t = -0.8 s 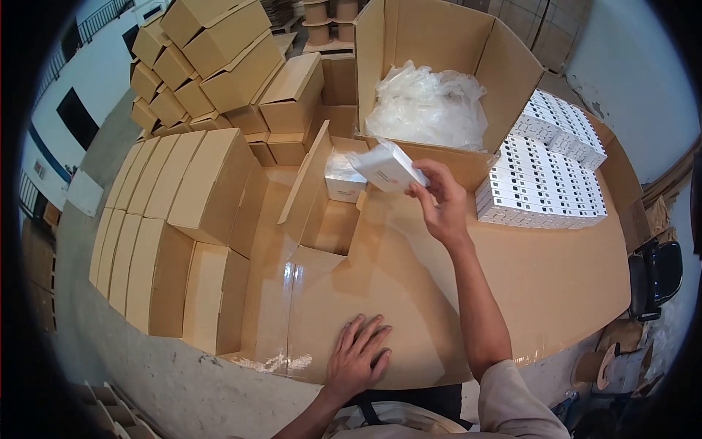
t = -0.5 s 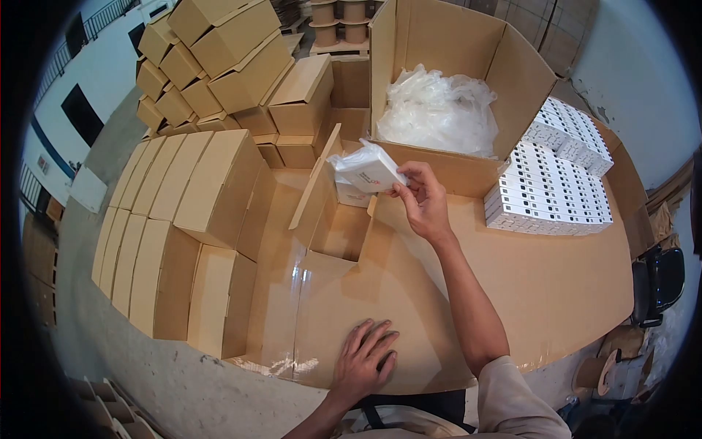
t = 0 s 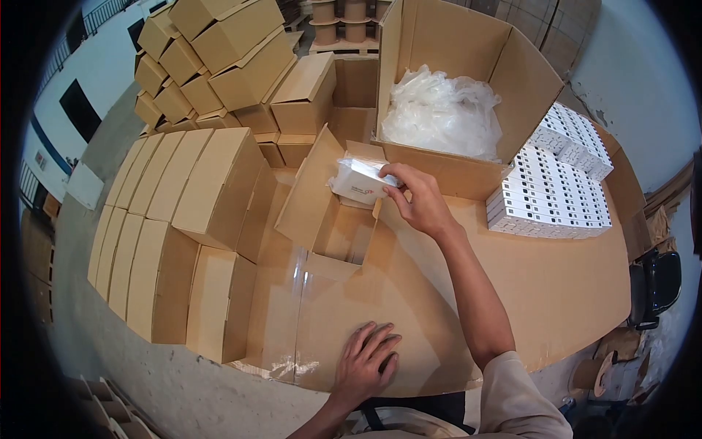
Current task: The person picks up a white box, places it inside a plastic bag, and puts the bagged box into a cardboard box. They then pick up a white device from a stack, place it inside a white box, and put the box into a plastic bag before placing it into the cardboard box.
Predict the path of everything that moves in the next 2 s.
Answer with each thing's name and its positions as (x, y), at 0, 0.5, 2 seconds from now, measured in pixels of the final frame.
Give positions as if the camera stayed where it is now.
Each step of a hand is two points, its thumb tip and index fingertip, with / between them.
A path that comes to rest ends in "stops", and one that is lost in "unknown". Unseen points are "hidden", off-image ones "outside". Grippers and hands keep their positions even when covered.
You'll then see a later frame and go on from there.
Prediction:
white box in clear plastic bag: (363, 181) (358, 191) (370, 199)
left hand: (395, 357)/(399, 340) (394, 358)/(397, 340) (436, 274)/(433, 251)
right hand: (389, 188)/(385, 175) (379, 195)/(370, 184) (454, 233)/(455, 210)

